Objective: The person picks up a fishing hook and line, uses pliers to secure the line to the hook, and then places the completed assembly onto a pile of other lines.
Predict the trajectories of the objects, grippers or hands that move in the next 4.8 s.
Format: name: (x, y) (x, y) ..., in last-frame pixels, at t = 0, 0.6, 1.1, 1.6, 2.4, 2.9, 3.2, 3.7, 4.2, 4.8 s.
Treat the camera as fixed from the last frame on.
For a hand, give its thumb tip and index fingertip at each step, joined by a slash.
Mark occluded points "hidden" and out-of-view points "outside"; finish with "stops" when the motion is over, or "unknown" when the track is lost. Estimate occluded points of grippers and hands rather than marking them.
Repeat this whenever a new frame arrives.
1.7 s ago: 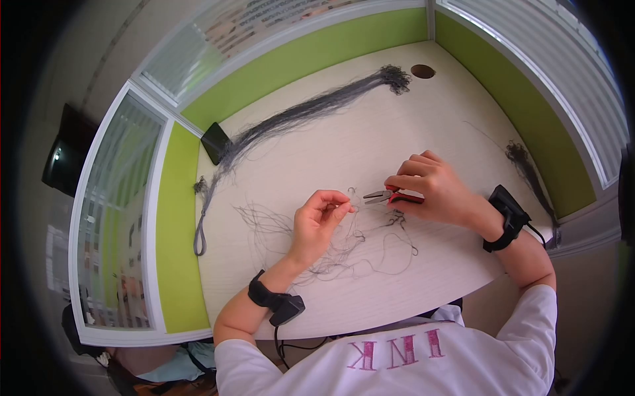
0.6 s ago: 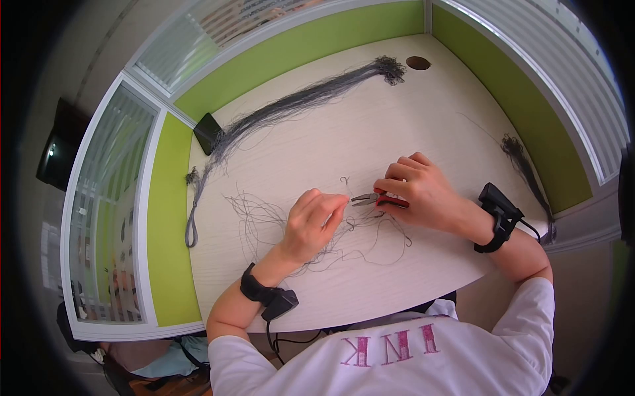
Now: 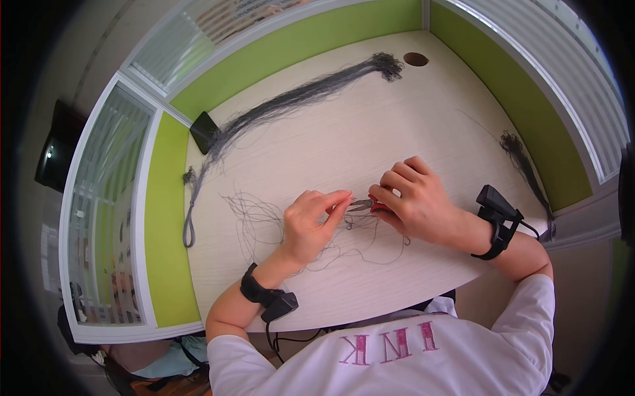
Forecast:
red-handled pliers: (373, 204) (378, 196) (378, 196) (381, 201) (379, 196) (374, 206) (376, 200) (382, 188) (378, 196) (377, 199)
left hand: (346, 202)/(345, 193) (338, 196)/(335, 188) (343, 200)/(342, 194) (346, 204)/(348, 198) (335, 197)/(333, 197) (339, 199)/(336, 201) (341, 202)/(340, 203) (338, 200)/(336, 201) (343, 208)/(343, 208) (342, 211)/(341, 212)
right hand: (378, 214)/(378, 196) (383, 206)/(386, 189) (384, 207)/(389, 192) (388, 211)/(390, 196) (385, 208)/(385, 192) (381, 216)/(384, 200) (381, 212)/(383, 196) (388, 199)/(387, 181) (386, 204)/(382, 186) (384, 207)/(381, 190)

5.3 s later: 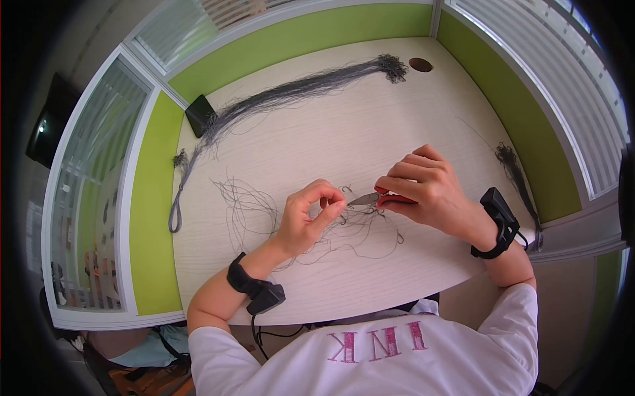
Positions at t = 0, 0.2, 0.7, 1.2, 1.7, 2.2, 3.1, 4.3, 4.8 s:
red-handled pliers: (378, 197) (381, 191) (387, 176) (401, 158) (378, 184) (393, 163) (384, 170) (426, 112) (425, 114)
fishing hook with line: (347, 205) (347, 197) (354, 162) (377, 133) (337, 176) (359, 147) (348, 163) (403, 102) (403, 102)
left hand: (341, 204)/(340, 205) (340, 201)/(341, 202) (273, 368)/(300, 386) (247, 141)/(265, 151) (256, 238)/(326, 366) (347, 151)/(339, 184) (354, 178)/(340, 218) (249, 133)/(244, 137) (244, 120)/(240, 115)
right hand: (384, 207)/(384, 190) (384, 202)/(385, 184) (381, 190)/(383, 177) (392, 172)/(384, 169) (373, 198)/(370, 188) (385, 178)/(388, 164) (378, 181)/(385, 166) (421, 120)/(430, 117) (422, 122)/(428, 114)

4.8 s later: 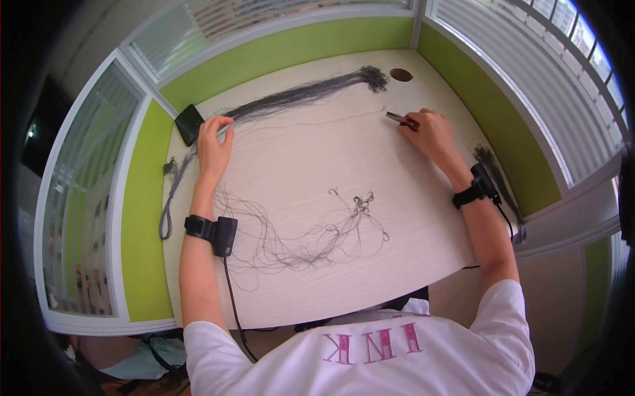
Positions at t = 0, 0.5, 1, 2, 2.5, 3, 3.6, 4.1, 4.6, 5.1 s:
red-handled pliers: (405, 121) (361, 180) (357, 182) (390, 142) (384, 147) (384, 147) (384, 150) (392, 139) (387, 146) (369, 166)
fishing hook with line: (333, 191) (333, 191) (332, 192) (353, 138) (352, 143) (351, 142) (350, 145) (361, 131) (352, 140) (337, 158)
left hand: (235, 128)/(231, 123) (317, 188)/(314, 185) (320, 176)/(317, 176) (338, 136)/(340, 143) (348, 150)/(347, 152) (351, 153)/(347, 156) (349, 156)/(345, 158) (352, 192)/(366, 223) (299, 121)/(311, 137) (229, 147)/(302, 206)
right hand: (402, 128)/(408, 121) (363, 189)/(362, 173) (362, 190)/(361, 176) (385, 153)/(391, 136) (379, 157)/(387, 141) (380, 158)/(387, 141) (380, 161)/(386, 144) (384, 150)/(392, 135) (377, 158)/(385, 138) (365, 173)/(370, 155)

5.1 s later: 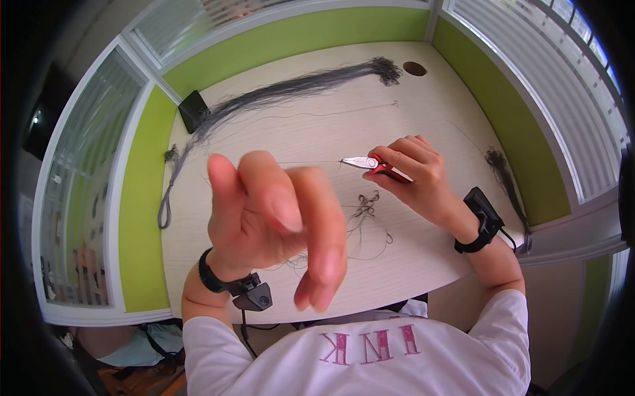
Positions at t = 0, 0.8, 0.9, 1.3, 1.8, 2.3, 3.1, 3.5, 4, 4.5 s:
red-handled pliers: (376, 165) (396, 140) (390, 146) (388, 147) (384, 154) (417, 126) (414, 117) (409, 110) (404, 92) (402, 101)
fishing hook with line: (395, 103) (395, 103) (395, 103) (395, 103) (395, 103) (395, 103) (395, 103) (395, 103) (388, 87) (384, 86)
fishing hook with line: (340, 161) (365, 129) (360, 137) (353, 137) (348, 142) (394, 112) (393, 109) (393, 108) (388, 90) (384, 88)
left hand: (211, 153)/(288, 234) (318, 141)/(322, 178) (317, 144)/(318, 190) (358, 180)/(342, 206) (363, 191)/(360, 204) (302, 128)/(298, 142) (237, 127)/(231, 119) (253, 130)/(249, 124) (255, 118)/(250, 118) (253, 108)/(249, 109)
right hand: (371, 173)/(378, 154) (390, 149)/(399, 134) (382, 157)/(390, 140) (381, 159)/(388, 143) (373, 162)/(383, 151) (411, 132)/(419, 128) (411, 124)/(419, 122) (410, 117)/(419, 116) (404, 97)/(414, 98) (399, 109)/(408, 108)

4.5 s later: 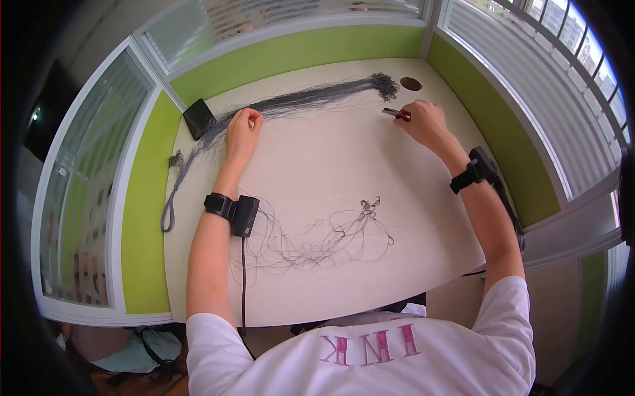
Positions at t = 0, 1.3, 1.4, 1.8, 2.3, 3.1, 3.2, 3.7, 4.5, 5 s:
red-handled pliers: (400, 114) (397, 190) (399, 191) (398, 185) (400, 190) (386, 187) (383, 189) (383, 195) stops
fishing hook with line: hidden (378, 202) (378, 202) (378, 202) (378, 200) (355, 195) (353, 197) (352, 209) stops
left hand: (260, 118)/(256, 118) (334, 216)/(334, 212) (334, 215)/(333, 211) (342, 205)/(343, 202) (342, 209)/(342, 208) (347, 207)/(349, 200) (346, 206)/(347, 201) (345, 214)/(348, 211) (348, 214)/(352, 210) (348, 213)/(353, 211)
right hand: (398, 121)/(405, 121) (403, 198)/(402, 185) (404, 198)/(403, 186) (403, 194)/(402, 180) (406, 197)/(404, 184) (390, 193)/(391, 180) (388, 195)/(389, 182) (389, 200)/(385, 184) (387, 205)/(384, 187) (387, 206)/(383, 187)

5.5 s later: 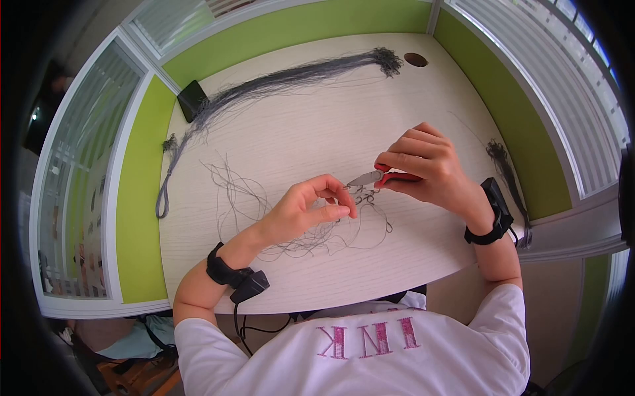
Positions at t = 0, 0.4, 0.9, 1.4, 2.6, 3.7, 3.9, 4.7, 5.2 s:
red-handled pliers: (381, 176) (427, 126) (595, 91) (597, 73) (363, 150) (360, 157) (357, 158) (415, 100) (405, 83)
fishing hook with line: (346, 186) (394, 119) hidden hidden (333, 131) (324, 151) (322, 151) (395, 92) (389, 77)
left hand: (343, 210)/(351, 200) (346, 211)/(353, 207) (340, 207)/(343, 204) (327, 190)/(333, 180) (299, 164)/(296, 180) (285, 163)/(300, 205) (290, 165)/(303, 208) (239, 123)/(246, 140) (214, 115)/(212, 115)
right hand: (383, 186)/(383, 165) (410, 146)/(417, 119) (591, 87)/(579, 69) unknown

